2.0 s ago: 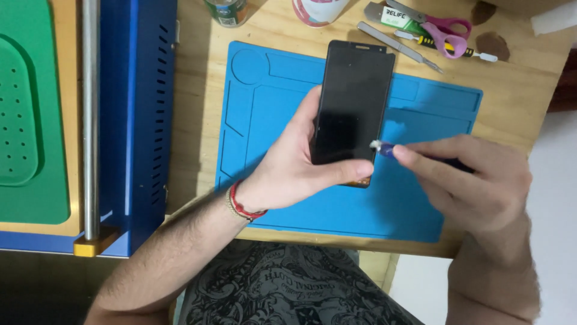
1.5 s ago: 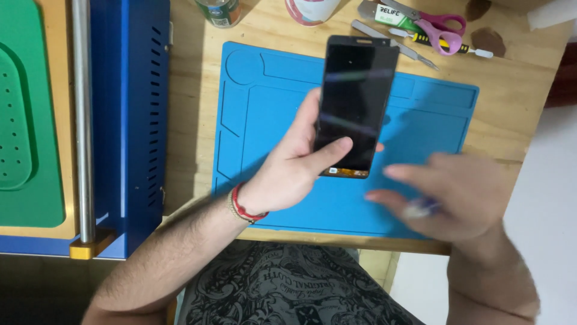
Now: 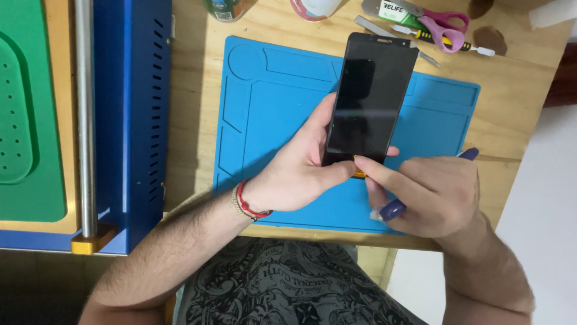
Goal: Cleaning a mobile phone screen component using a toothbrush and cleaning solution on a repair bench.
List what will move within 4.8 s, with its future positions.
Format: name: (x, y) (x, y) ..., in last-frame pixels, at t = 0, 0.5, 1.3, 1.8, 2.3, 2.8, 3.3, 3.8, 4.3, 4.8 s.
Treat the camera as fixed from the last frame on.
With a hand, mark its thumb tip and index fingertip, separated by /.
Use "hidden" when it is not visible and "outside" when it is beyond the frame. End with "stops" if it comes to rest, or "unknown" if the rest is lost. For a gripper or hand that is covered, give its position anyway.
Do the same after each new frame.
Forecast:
black phone screen: (371, 105) (365, 103) (366, 107) (365, 112) (366, 113) (372, 119) (371, 115) (371, 115) (369, 116) (343, 108)
purple toothbrush: (424, 185) (445, 158) (428, 169) (423, 171) (440, 162) (441, 162) (429, 165) (427, 168) (451, 158) (469, 138)
left hand: (360, 163)/(365, 89) (362, 161)/(364, 97) (364, 150)/(360, 92) (363, 151)/(360, 98) (363, 152)/(363, 99) (368, 155)/(368, 104) (367, 153)/(365, 100) (366, 153)/(365, 103) (367, 155)/(365, 102) (352, 130)/(351, 98)
right hand: (378, 172)/(362, 160) (454, 157)/(405, 134) (384, 184)/(399, 170) (369, 191)/(389, 180) (370, 186)/(396, 176) (376, 185)/(398, 174) (386, 188)/(398, 174) (376, 187)/(396, 176) (383, 181)/(408, 170) (429, 127)/(449, 115)

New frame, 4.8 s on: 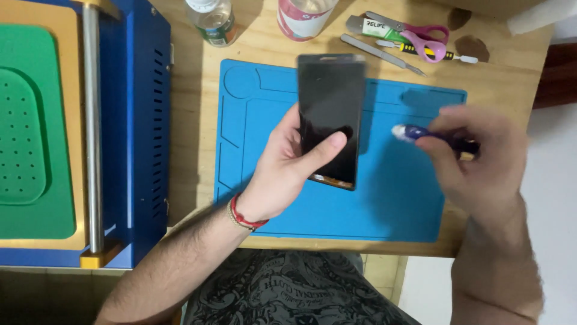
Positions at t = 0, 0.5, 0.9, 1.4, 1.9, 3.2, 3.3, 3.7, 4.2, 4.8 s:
black phone screen: (331, 121) (334, 134) (337, 139) (341, 137) (332, 129) (333, 144) (322, 138) (322, 131) (331, 139) (338, 141)
purple toothbrush: (455, 143) (399, 183) (407, 186) (441, 164) (402, 175) (403, 168) (430, 145) (428, 145) (416, 162) (415, 160)
left hand: (340, 141)/(338, 111) (339, 135)/(337, 115) (342, 140)/(342, 118) (345, 143)/(339, 118) (340, 139)/(333, 109) (341, 140)/(337, 114) (334, 136)/(329, 109) (334, 132)/(326, 111) (345, 140)/(338, 117) (350, 150)/(334, 133)
right hand: (417, 134)/(434, 122) (368, 197)/(368, 186) (375, 191)/(366, 185) (414, 161)/(393, 169) (376, 185)/(374, 181) (380, 182)/(379, 173) (393, 160)/(378, 162) (408, 176)/(394, 123) (386, 180)/(371, 168) (358, 190)/(371, 181)

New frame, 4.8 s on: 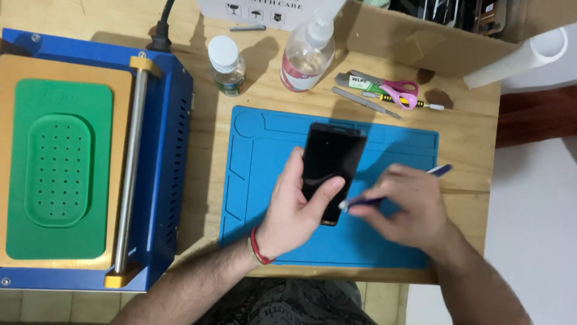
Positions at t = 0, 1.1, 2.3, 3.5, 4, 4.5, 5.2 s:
black phone screen: (330, 173) (328, 172) (335, 174) (332, 176) (331, 178) (314, 184) (323, 197)
purple toothbrush: (395, 189) (386, 193) (379, 198) (386, 198) (424, 174) (407, 177) (369, 212)
left hand: (340, 180)/(326, 166) (334, 176)/(323, 160) (339, 180)/(327, 167) (339, 182)/(329, 166) (341, 183)/(338, 155) (328, 170)/(325, 171) (333, 174)/(332, 164)
right hand: (348, 216)/(360, 208) (349, 215)/(360, 208) (349, 219)/(356, 214) (358, 215)/(362, 206) (391, 167)/(396, 171) (375, 180)/(378, 179) (341, 237)/(347, 229)

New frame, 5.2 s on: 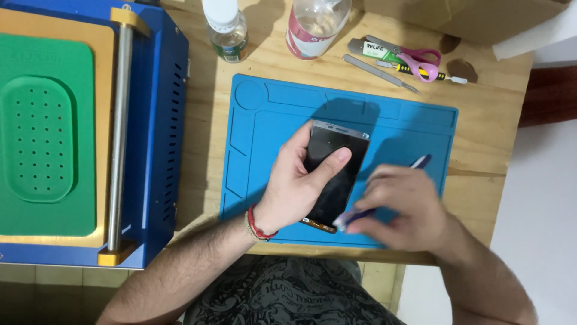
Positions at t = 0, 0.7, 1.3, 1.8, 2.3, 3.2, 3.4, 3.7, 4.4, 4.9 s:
black phone screen: (333, 176) (330, 173) (336, 179) (337, 178) (340, 180) (343, 185) (341, 183) stops
purple toothbrush: (382, 193) (391, 179) (415, 167) (418, 160) (434, 160) (403, 175) (398, 178) (411, 173) (421, 165) (416, 166)
left hand: (346, 151)/(344, 140) (345, 152)/(341, 144) (351, 158)/(349, 144) (352, 156)/(353, 140) (355, 161)/(353, 149) (359, 167)/(357, 156) (356, 165)/(354, 152) (358, 165)/(354, 153) (355, 161)/(355, 142) (356, 161)/(354, 144)
right hand: (351, 218)/(357, 209) (352, 207)/(369, 191) (367, 180)/(377, 177) (369, 175)/(380, 169) (392, 161)/(400, 165) (375, 194)/(382, 184) (362, 196)/(374, 188) (367, 190)/(378, 183) (373, 177)/(384, 173) (373, 180)/(386, 173)

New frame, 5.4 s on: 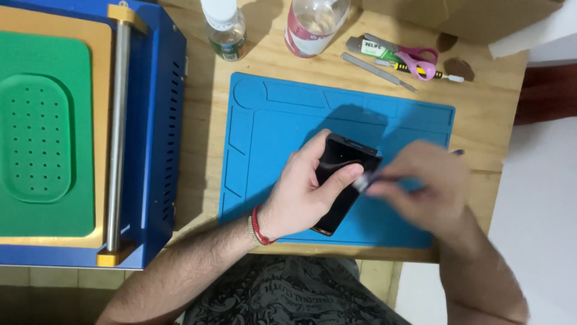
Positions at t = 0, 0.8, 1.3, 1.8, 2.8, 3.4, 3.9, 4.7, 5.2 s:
black phone screen: (343, 182) (336, 179) (340, 184) (341, 185) (343, 186) (349, 205) (345, 207) (346, 212) (343, 214)
purple toothbrush: (408, 169) (406, 168) (449, 161) (399, 181) (432, 160) (430, 173) (433, 172) (429, 166) (413, 172)
left hand: (357, 163)/(354, 152) (353, 156)/(354, 137) (357, 163)/(357, 147) (356, 162)/(355, 151) (362, 172)/(353, 166) (373, 206)/(348, 194) (361, 214)/(348, 198) (362, 217)/(348, 201) (362, 218)/(347, 204)
right hand: (371, 182)/(383, 173) (369, 178)/(379, 171) (419, 151)/(421, 157) (365, 202)/(374, 187) (393, 162)/(403, 159) (404, 202)/(404, 191) (377, 210)/(401, 200) (366, 194)/(393, 189) (362, 196)/(386, 193)

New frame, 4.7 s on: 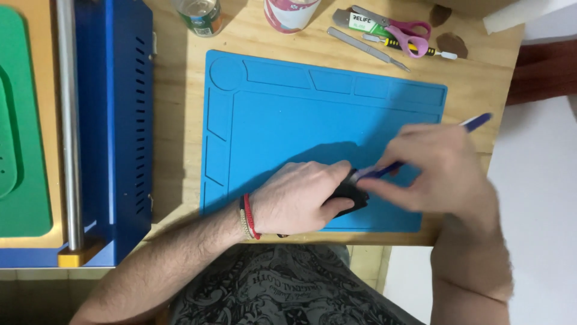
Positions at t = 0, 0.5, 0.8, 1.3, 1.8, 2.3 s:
black phone screen: (335, 199) (333, 201) (336, 199) (343, 198) (338, 195) (357, 199)
purple toothbrush: (421, 149) (405, 155) (466, 121) (437, 179) (405, 173) (411, 166)
left hand: (351, 203)/(338, 188) (352, 205)/(337, 191) (358, 203)/(342, 188) (368, 200)/(351, 187) (363, 192)/(349, 185) (363, 218)/(362, 191)
right hand: (356, 179)/(384, 174) (351, 183)/(376, 178) (396, 117)/(416, 124) (380, 173)/(375, 174) (364, 169)/(377, 181) (370, 170)/(378, 175)

